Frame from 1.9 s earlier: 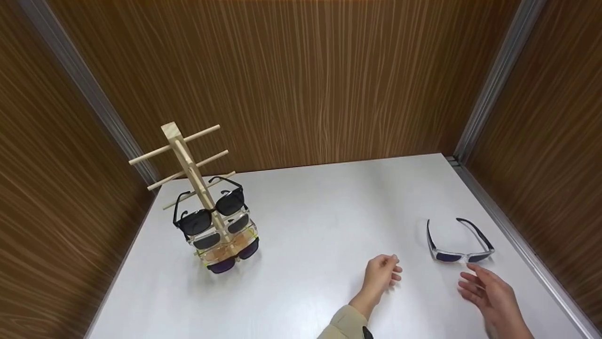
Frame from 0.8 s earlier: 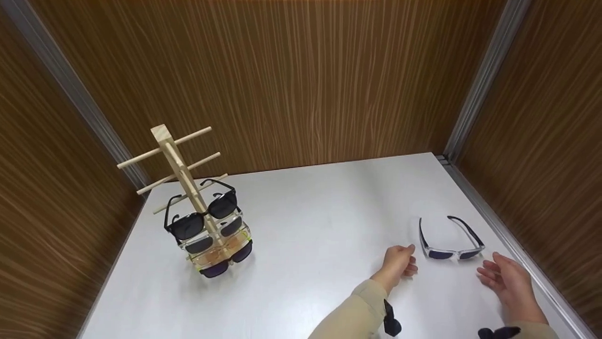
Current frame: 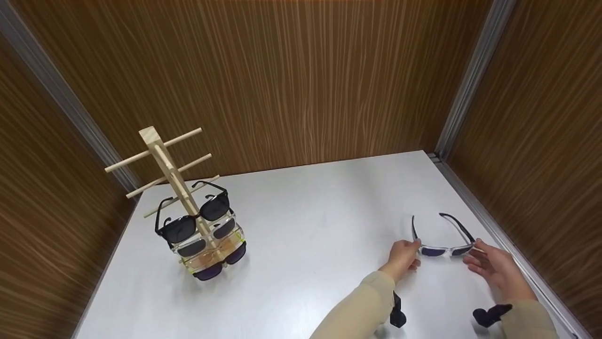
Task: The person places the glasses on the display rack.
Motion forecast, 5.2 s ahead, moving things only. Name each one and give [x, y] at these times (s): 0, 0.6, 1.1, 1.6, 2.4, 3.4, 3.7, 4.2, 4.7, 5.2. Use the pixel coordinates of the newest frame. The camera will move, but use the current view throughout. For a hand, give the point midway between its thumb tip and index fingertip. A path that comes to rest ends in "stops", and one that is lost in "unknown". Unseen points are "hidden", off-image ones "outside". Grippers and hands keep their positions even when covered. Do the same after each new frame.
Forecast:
clear-framed sunglasses with blue lenses and black arms: [448, 250] [447, 249] [444, 249] [439, 248] [425, 251] [401, 246] [393, 248] [383, 250] [366, 254] [354, 255]
left hand: [423, 241] [425, 242] [420, 242] [415, 239] [401, 242] [377, 238] [369, 239] [358, 242] [343, 247] [329, 251]
right hand: [477, 240] [473, 241] [469, 240] [467, 239] [455, 243] [431, 239] [422, 240] [412, 239] [395, 241] [380, 240]

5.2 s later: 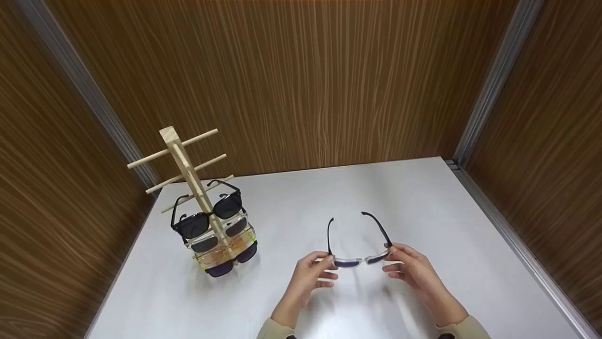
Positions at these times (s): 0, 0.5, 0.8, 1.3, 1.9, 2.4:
clear-framed sunglasses with blue lenses and black arms: [363, 260] [350, 258] [342, 253] [328, 247] [309, 237] [300, 229]
left hand: [339, 254] [324, 254] [315, 250] [300, 246] [280, 238] [266, 234]
right hand: [391, 246] [379, 241] [371, 236] [356, 228] [340, 215] [327, 207]

